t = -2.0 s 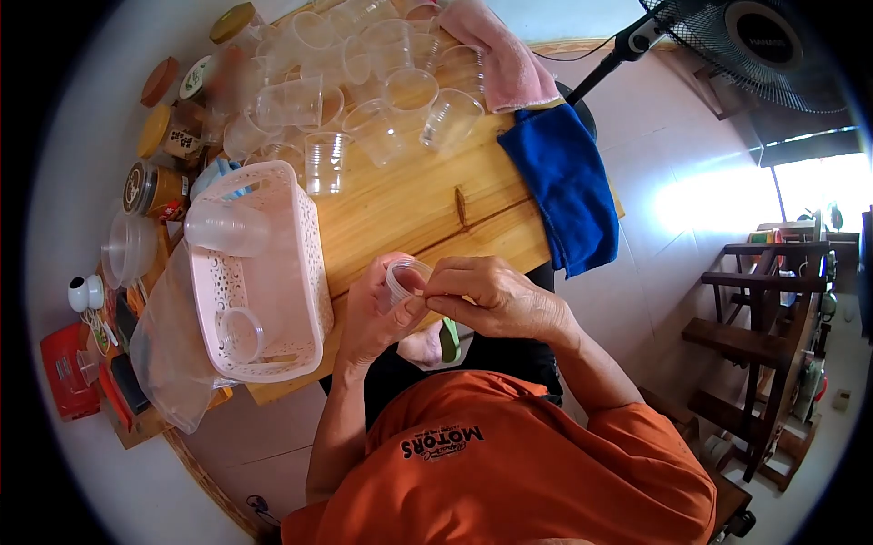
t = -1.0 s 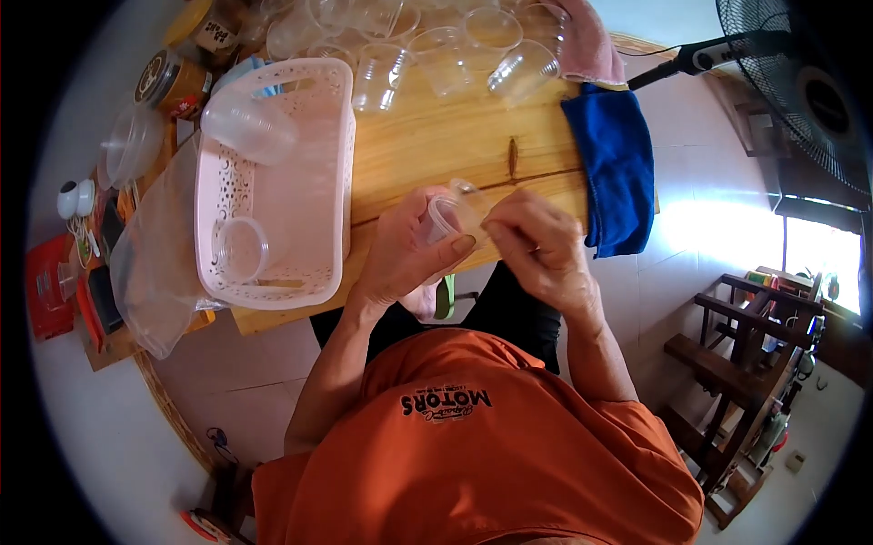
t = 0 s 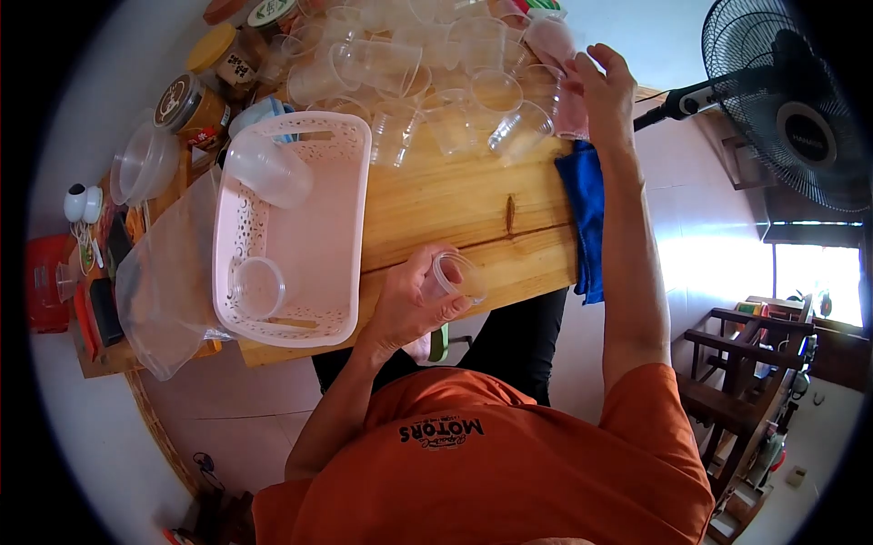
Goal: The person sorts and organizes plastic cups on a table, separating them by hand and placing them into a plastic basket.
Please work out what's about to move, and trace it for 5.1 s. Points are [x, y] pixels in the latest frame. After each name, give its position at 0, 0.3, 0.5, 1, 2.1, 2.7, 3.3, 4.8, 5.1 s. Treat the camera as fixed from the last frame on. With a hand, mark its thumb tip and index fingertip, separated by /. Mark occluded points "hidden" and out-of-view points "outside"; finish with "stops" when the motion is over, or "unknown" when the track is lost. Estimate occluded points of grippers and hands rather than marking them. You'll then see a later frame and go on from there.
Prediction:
clear plastic cup: [447, 277] [448, 277] [450, 273] [455, 278] [449, 274] [555, 138] [525, 60] [525, 60] hidden
clear plastic cup: [443, 279] [444, 280] [445, 276] [448, 280] [444, 279] [445, 280] [445, 282] [498, 170] [490, 59]
right hand: [576, 55]/[588, 50] [558, 157]/[544, 147] [502, 283]/[481, 263] [488, 298]/[484, 297] [475, 309]/[469, 304] [597, 157]/[590, 154] [586, 117]/[578, 101] [532, 173]/[535, 167] [515, 66]/[531, 35]

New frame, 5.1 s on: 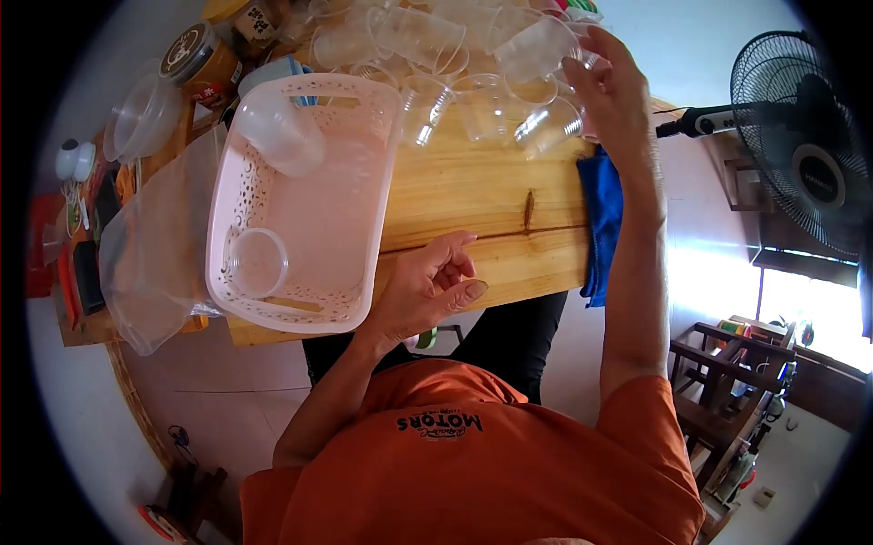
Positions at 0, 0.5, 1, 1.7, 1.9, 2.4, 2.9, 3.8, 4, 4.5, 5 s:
clear plastic cup: [535, 50] [530, 64] [535, 76] stops
clear plastic cup: [258, 262] [258, 262] [258, 262] [258, 262] [262, 266] [528, 212] [506, 249] [486, 255] [497, 262] [487, 275] [463, 263]
clear plastic cup: hidden hidden hidden hidden hidden hidden hidden hidden hidden [522, 261] [531, 201]
left hand: [479, 288]/[475, 237] [480, 286]/[473, 242] [478, 283]/[472, 240] [470, 274]/[464, 235] [457, 266]/[475, 244] [469, 270]/[467, 245] [483, 300]/[465, 229] [501, 296]/[482, 224] [511, 303]/[505, 230] [505, 300]/[494, 233] [484, 284]/[462, 226]
right hand: [564, 63]/[582, 35] [559, 82]/[560, 73] [574, 104]/[585, 80] [278, 271]/[272, 248] [278, 276]/[279, 251] [545, 216]/[563, 182] [536, 228]/[533, 222] [514, 237]/[512, 229] [511, 244]/[508, 236] [517, 239]/[514, 234] [559, 208]/[560, 206]

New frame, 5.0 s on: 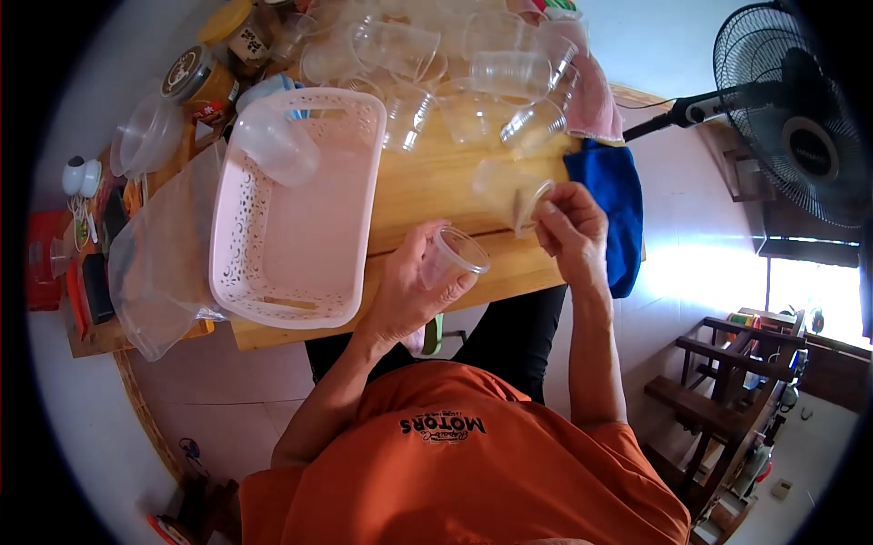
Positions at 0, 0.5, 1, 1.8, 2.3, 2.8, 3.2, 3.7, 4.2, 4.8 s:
clear plastic cup: [452, 259] [450, 260] [451, 260] [448, 261] [455, 266] [455, 264] [451, 262] [452, 263] [484, 240] outside
clear plastic cup: [511, 193] [533, 13] [489, 24] hidden hidden hidden hidden hidden hidden hidden
clear plastic cup: hidden hidden [462, 254] [464, 254] [529, 82] [485, 25] [485, 25] hidden hidden hidden
left hand: [472, 278]/[449, 224] [468, 282]/[445, 223] [471, 290]/[447, 225] [481, 294]/[456, 229] [475, 294]/[455, 232] [473, 292]/[450, 231] [475, 292]/[449, 226] [479, 292]/[456, 227] [476, 287]/[461, 236] [464, 273]/[457, 241]
right hand: [543, 201]/[544, 198] [562, 30]/[568, 24] [495, 235]/[485, 234] [486, 270]/[489, 268] [578, 90]/[568, 95] [466, 61]/[468, 51] [471, 242]/[468, 240] [474, 269]/[478, 268] [516, 235]/[524, 233] [478, 23]/[485, 34]

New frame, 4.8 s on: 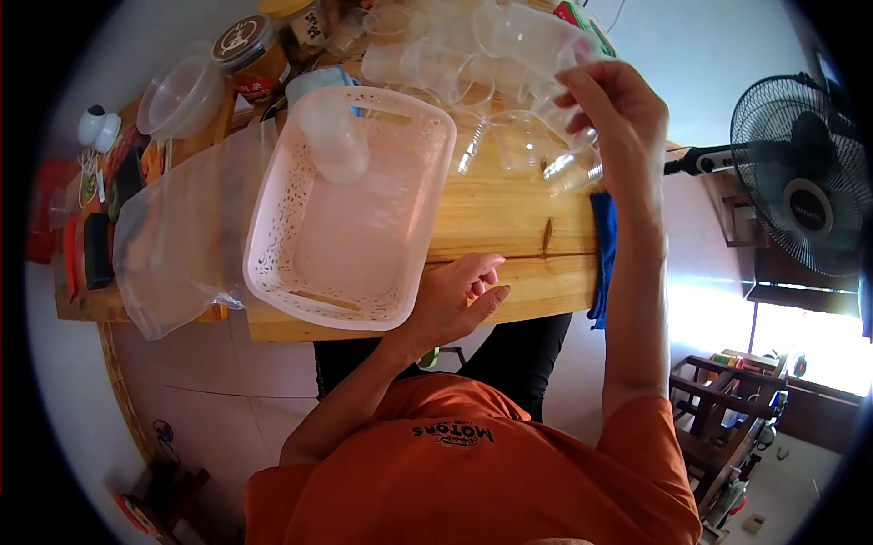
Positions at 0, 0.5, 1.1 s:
right hand: [571, 75]/[571, 84] [404, 2]/[423, 6] [313, 114]/[327, 60]

